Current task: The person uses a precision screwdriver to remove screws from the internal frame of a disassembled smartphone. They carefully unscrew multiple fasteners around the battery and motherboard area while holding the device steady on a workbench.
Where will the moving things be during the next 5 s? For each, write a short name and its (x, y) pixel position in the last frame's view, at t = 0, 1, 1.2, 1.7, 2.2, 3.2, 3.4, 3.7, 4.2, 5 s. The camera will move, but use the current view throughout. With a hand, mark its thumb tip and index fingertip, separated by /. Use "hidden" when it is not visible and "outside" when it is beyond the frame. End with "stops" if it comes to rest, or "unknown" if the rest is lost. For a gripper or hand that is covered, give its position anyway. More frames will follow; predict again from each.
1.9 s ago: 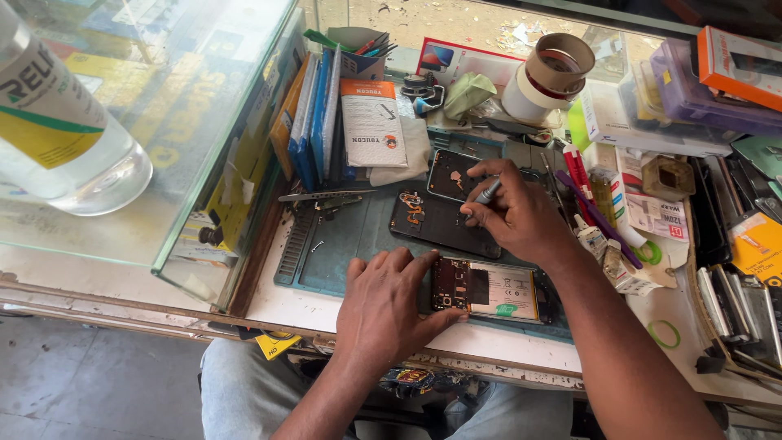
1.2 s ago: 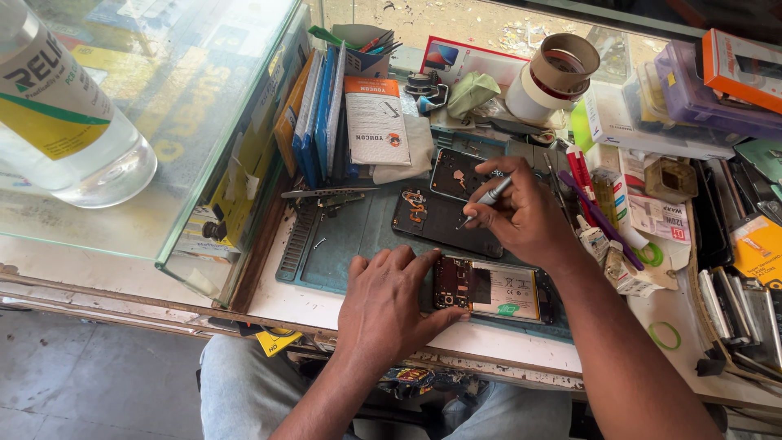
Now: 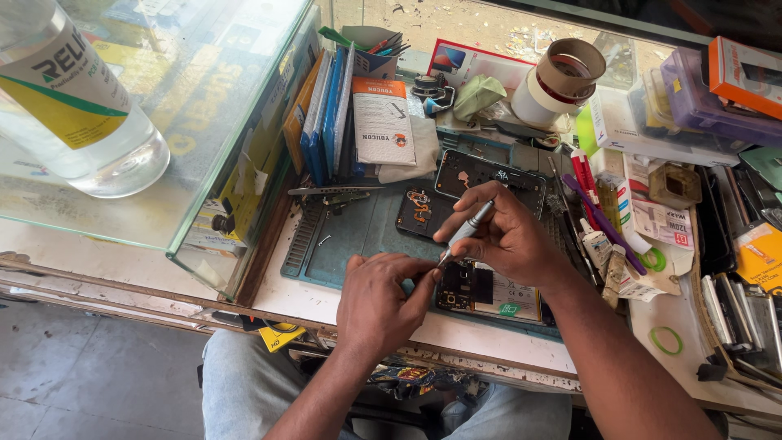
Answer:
grey precision screwdriver: (468, 229) (462, 246) (460, 255) (469, 256) (458, 259) (453, 259) (462, 248) (456, 256) (457, 251) (451, 257)
left hand: (436, 274)/(434, 272) (466, 327)/(418, 301) stops
right hand: (458, 247)/(459, 207) (452, 270)/(449, 239) (464, 254)/(443, 237) (450, 269)/(480, 250) (462, 253)/(441, 233) (457, 252)/(441, 238) (452, 259)/(456, 240) (460, 250)/(449, 245) (452, 256)/(449, 235) (458, 254)/(439, 239)

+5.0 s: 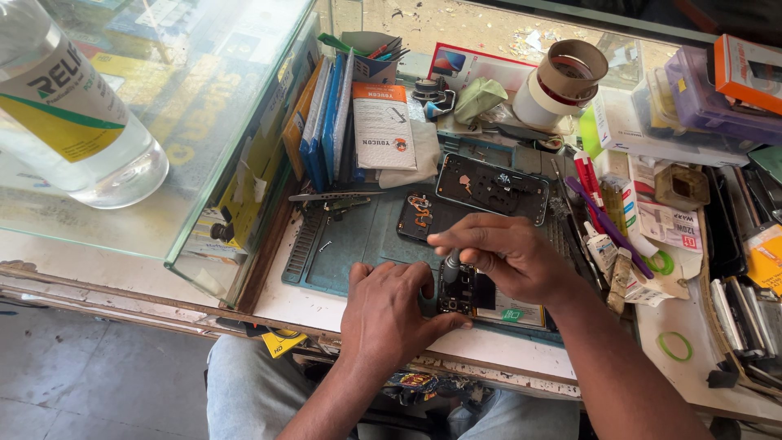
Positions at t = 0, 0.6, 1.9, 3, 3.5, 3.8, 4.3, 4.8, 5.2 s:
grey precision screwdriver: (452, 262) (456, 268) (484, 204) (470, 238) (468, 239) (466, 241) (465, 243) (461, 244) (464, 237)
left hand: (469, 331)/(422, 303) (471, 330)/(423, 302) (469, 331)/(421, 304) (442, 285)/(437, 276) (438, 280)/(438, 276) (438, 279)/(436, 275) (436, 281)/(437, 275) (433, 280)/(435, 273) (447, 292)/(438, 257)
right hand: (459, 259)/(440, 244) (457, 268)/(454, 259) (492, 197)/(491, 185) (486, 226)/(485, 213) (484, 231)/(482, 218) (480, 234)/(477, 221) (479, 235)/(477, 221) (477, 237)/(464, 227) (480, 227)/(467, 212)

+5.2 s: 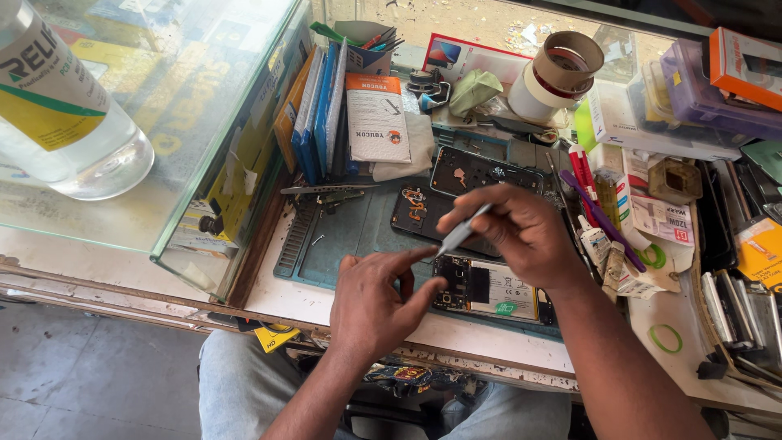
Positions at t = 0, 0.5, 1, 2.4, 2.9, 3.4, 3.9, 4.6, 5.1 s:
grey precision screwdriver: (459, 232) (488, 208) (504, 205) (457, 242) stops
left hand: (442, 287)/(433, 252) (461, 314)/(431, 246) (453, 325)/(434, 249) (454, 318)/(431, 254) stops
right hand: (476, 221)/(463, 206) (504, 192)/(497, 172) (530, 188)/(523, 161) (457, 232)/(454, 221) (461, 230)/(446, 219) (449, 238)/(446, 217) (456, 232)/(448, 217) stops

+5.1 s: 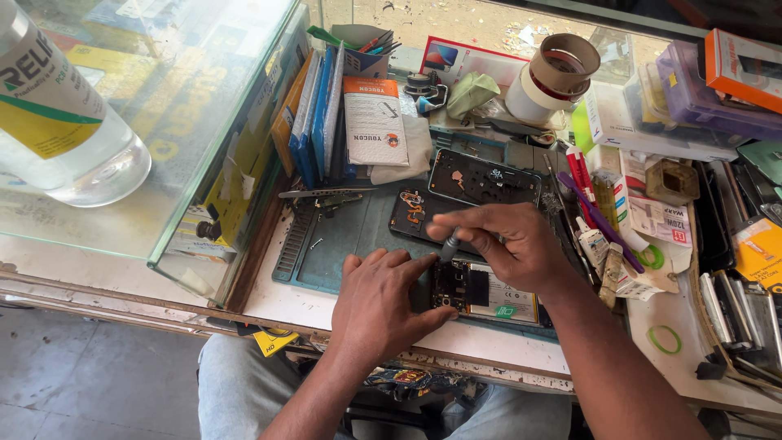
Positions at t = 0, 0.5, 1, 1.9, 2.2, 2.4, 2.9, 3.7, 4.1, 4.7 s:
grey precision screwdriver: (450, 246) (450, 247) (448, 245) (450, 244) (492, 202) (491, 200) (495, 199) (507, 256) (499, 285) (492, 286)
opened smartphone with exposed battery: (491, 292) (491, 292) (492, 292) (492, 295) (489, 296) (487, 296) (451, 286) (416, 271) (422, 273) (423, 274)
left hand: (453, 319)/(429, 257) (453, 320)/(429, 257) (453, 320)/(430, 255) (451, 319)/(428, 251) (456, 328)/(433, 255) (454, 326)/(434, 260) (411, 319)/(397, 253) (405, 300)/(395, 233) (419, 291)/(410, 243) (419, 294)/(408, 244)
right hand: (455, 235)/(443, 219) (453, 235)/(446, 222) (453, 239)/(437, 219) (455, 240)/(451, 233) (509, 187)/(509, 176) (507, 186)/(509, 175) (501, 186)/(506, 174) (528, 244)/(534, 231) (511, 280)/(523, 266) (494, 285)/(498, 274)

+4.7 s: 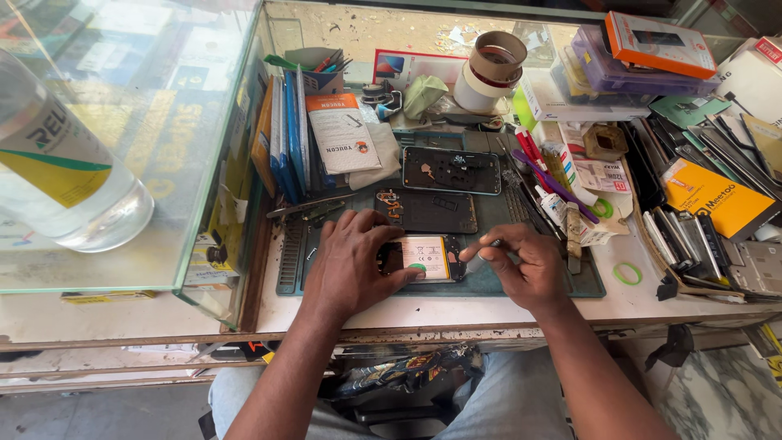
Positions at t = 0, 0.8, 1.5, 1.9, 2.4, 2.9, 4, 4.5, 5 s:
grey precision screwdriver: (481, 254) (475, 250) (480, 244) stops
right hand: (483, 253)/(484, 243) (468, 264)/(471, 223) (478, 251)/(478, 216) (475, 248)/(477, 214) (480, 250)/(480, 220) (478, 250)/(479, 217) (480, 245)/(484, 211) (477, 251)/(485, 210) (469, 248)/(484, 209)

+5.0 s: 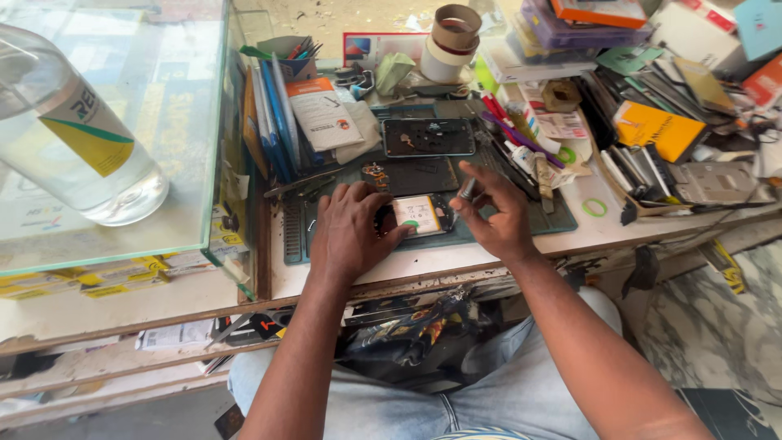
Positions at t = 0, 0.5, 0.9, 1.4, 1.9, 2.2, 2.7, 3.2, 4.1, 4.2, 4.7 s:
grey precision screwdriver: (466, 194) (469, 188) (476, 174) (444, 138) (455, 137) (456, 137) (467, 156) (462, 164) (460, 166) (459, 169) (463, 163)
left hand: (410, 231)/(389, 200) (413, 229)/(392, 195) (419, 236)/(395, 191) (422, 173)/(418, 163) (400, 169)/(391, 160) (402, 177)/(387, 165) (388, 178)/(376, 167) (393, 199)/(376, 181) stops
right hand: (455, 202)/(464, 165) (463, 203)/(471, 155) (470, 183)/(483, 134) (441, 143)/(442, 117) (453, 133)/(455, 120) (455, 130)/(458, 120) (462, 165)/(469, 134) (454, 175)/(456, 149) (461, 167)/(450, 140) (462, 168)/(451, 144) (461, 160)/(450, 137)

